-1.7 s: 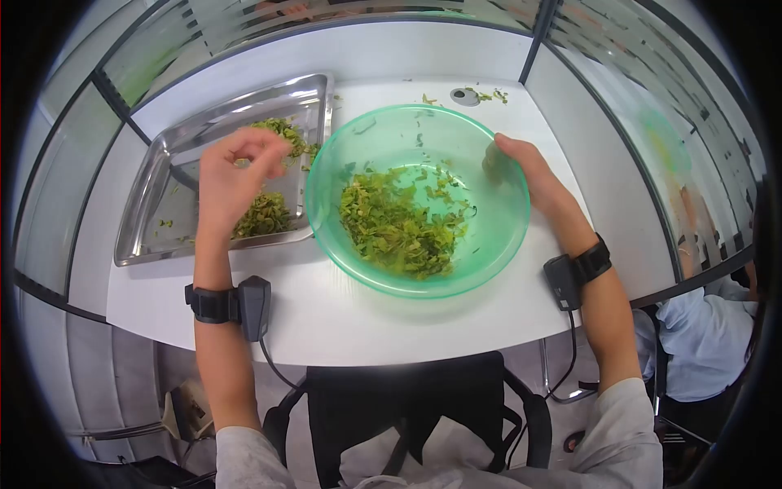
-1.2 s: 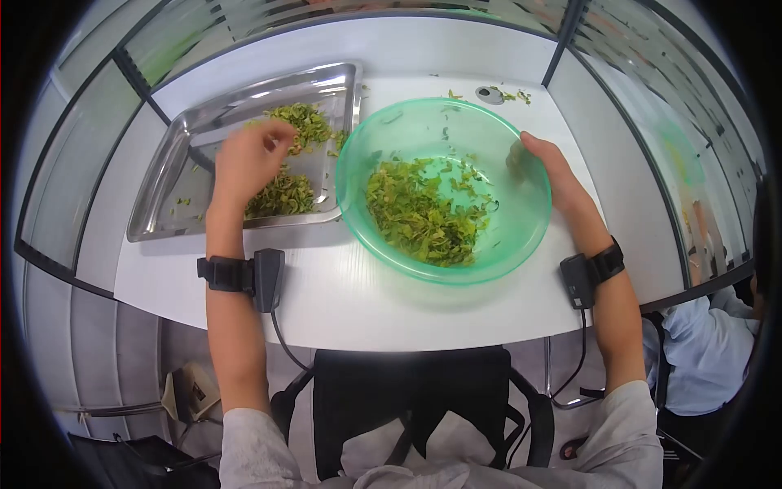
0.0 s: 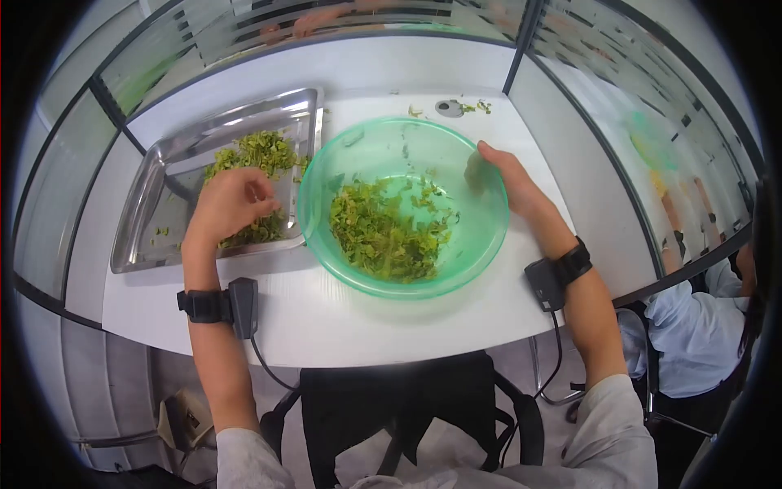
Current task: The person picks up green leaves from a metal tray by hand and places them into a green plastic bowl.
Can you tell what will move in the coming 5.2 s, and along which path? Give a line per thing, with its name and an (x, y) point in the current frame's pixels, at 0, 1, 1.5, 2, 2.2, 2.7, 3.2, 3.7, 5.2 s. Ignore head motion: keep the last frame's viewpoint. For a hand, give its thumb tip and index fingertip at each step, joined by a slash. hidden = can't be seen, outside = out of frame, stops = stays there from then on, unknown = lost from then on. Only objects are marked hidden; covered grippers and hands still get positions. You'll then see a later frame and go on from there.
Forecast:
pinch of green leaves: hidden hidden hidden hidden hidden hidden hidden (275, 209) (290, 154)
left hand: (271, 208)/(264, 199) (251, 180)/(252, 171) (253, 180)/(253, 173) (260, 192)/(254, 187) (260, 191)/(255, 185) (260, 203)/(250, 198) (264, 215)/(266, 202) (267, 210)/(269, 199) (280, 162)/(286, 155)
right hand: (480, 143)/(466, 171) (487, 143)/(473, 167) (482, 152)/(468, 160) (475, 161)/(467, 162) (474, 162)/(466, 167) (472, 166)/(463, 166) stops

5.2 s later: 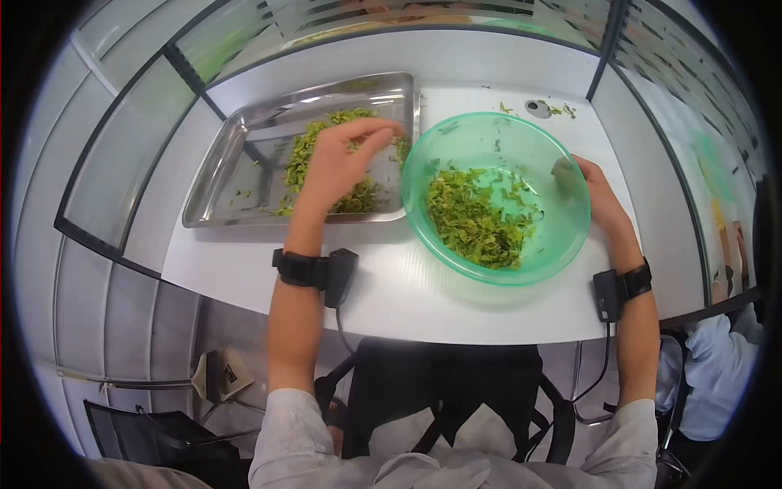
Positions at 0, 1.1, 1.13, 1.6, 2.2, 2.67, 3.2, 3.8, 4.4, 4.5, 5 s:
pinch of green leaves: hidden hidden hidden hidden hidden (384, 191) (448, 174) hidden hidden hidden hidden
pinch of green leaves: hidden hidden hidden hidden hidden hidden hidden hidden hidden (373, 180) (422, 178)
left hand: (388, 140)/(394, 134) (356, 196)/(366, 176) (354, 194)/(365, 176) (365, 149)/(370, 138) (369, 169)/(366, 156) (373, 190)/(380, 179) (434, 179)/(435, 171) (366, 148)/(367, 140) (365, 181)/(372, 169) (363, 180)/(371, 167) (402, 171)/(414, 163)

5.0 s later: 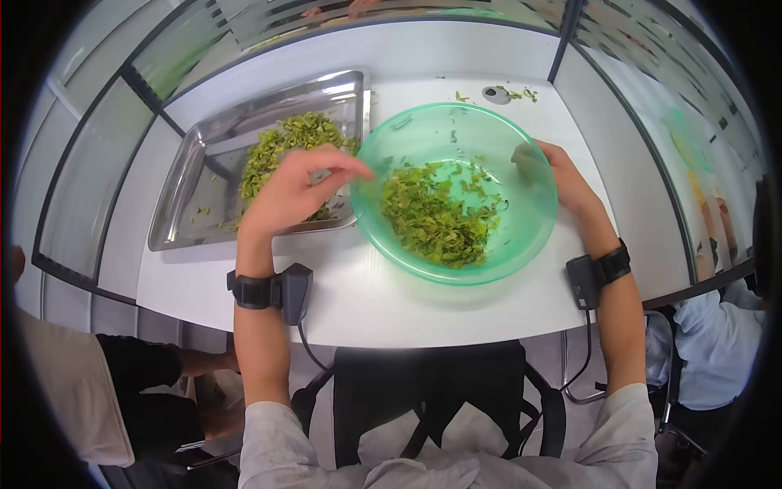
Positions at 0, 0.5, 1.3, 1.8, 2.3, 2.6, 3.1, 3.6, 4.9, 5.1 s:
left hand: (349, 174)/(360, 165) (307, 165)/(324, 143) (314, 172)/(322, 154) (321, 146)/(327, 139) (323, 183)/(320, 177) (318, 181)/(326, 173) (316, 185)/(324, 174) (320, 182)/(326, 170) (375, 173)/(378, 161) (376, 180)/(373, 170)

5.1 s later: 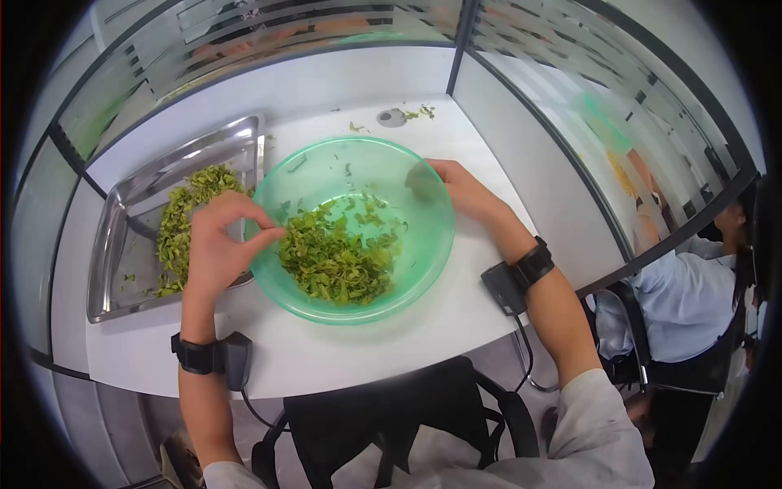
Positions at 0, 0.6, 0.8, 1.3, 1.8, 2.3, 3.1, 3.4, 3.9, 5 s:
pinch of green leaves: hidden hidden hidden hidden hidden hidden hidden hidden (237, 249) (284, 226)
left hand: (268, 231)/(261, 223) (217, 220)/(220, 209) (214, 221)/(234, 200) (225, 226)/(232, 203) (223, 198)/(225, 186) (245, 226)/(251, 196) (233, 215)/(246, 203) (218, 222)/(224, 211) (229, 253)/(232, 238) (266, 226)/(261, 216)

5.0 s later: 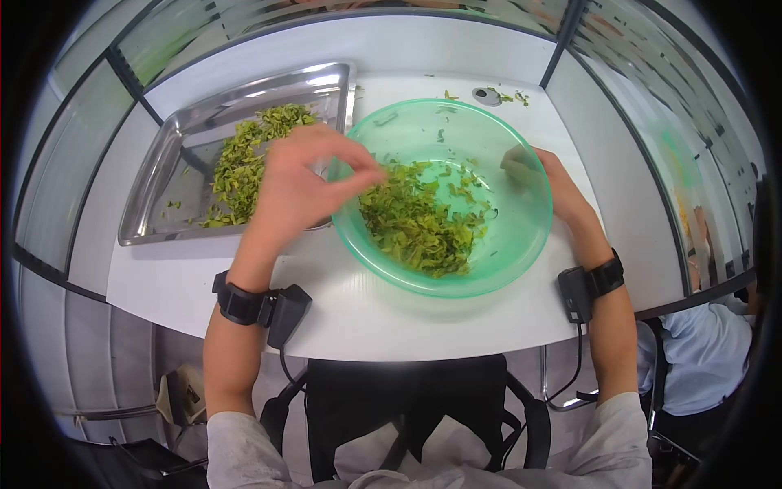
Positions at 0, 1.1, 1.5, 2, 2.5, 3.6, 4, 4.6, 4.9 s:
pinch of green leaves: hidden (294, 140) (359, 171) hidden hidden hidden hidden hidden hidden
pinch of green leaves: hidden hidden hidden hidden hidden (295, 159) (379, 178) hidden hidden
left hand: (360, 171)/(359, 158) (284, 144)/(285, 137) (346, 177)/(345, 166) (298, 186)/(297, 173) (309, 127)/(309, 118) (292, 165)/(290, 157) (362, 184)/(367, 173) (354, 163)/(364, 149) (286, 188)/(287, 164)

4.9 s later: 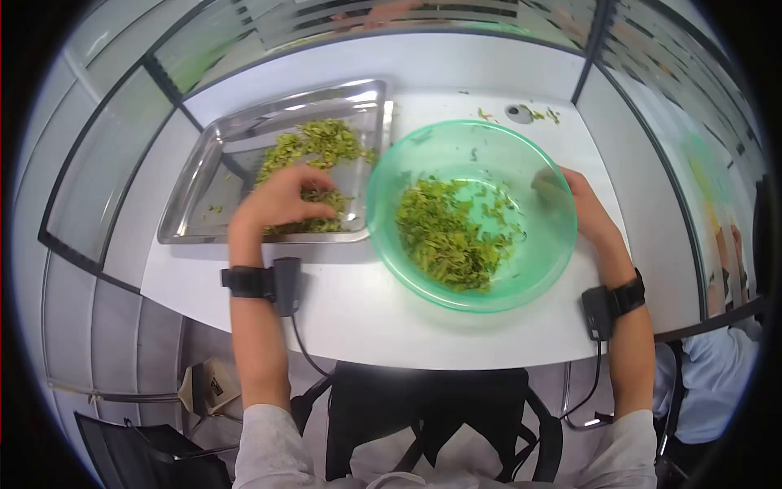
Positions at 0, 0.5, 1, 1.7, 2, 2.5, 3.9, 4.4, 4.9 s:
pinch of green leaves: (338, 203) (337, 184) (408, 192) hidden hidden hidden hidden hidden hidden
pinch of green leaves: hidden hidden hidden (354, 209) (354, 207) (401, 196) hidden hidden hidden
pinch of green leaves: hidden hidden hidden hidden hidden hidden hidden (342, 208) (351, 140)
left hand: (326, 201)/(327, 179) (329, 188)/(330, 183) (373, 183)/(388, 175) (347, 204)/(348, 197) (346, 205)/(346, 195) (386, 197)/(394, 184) (373, 179)/(381, 172) (331, 212)/(332, 199) (351, 158)/(355, 145)

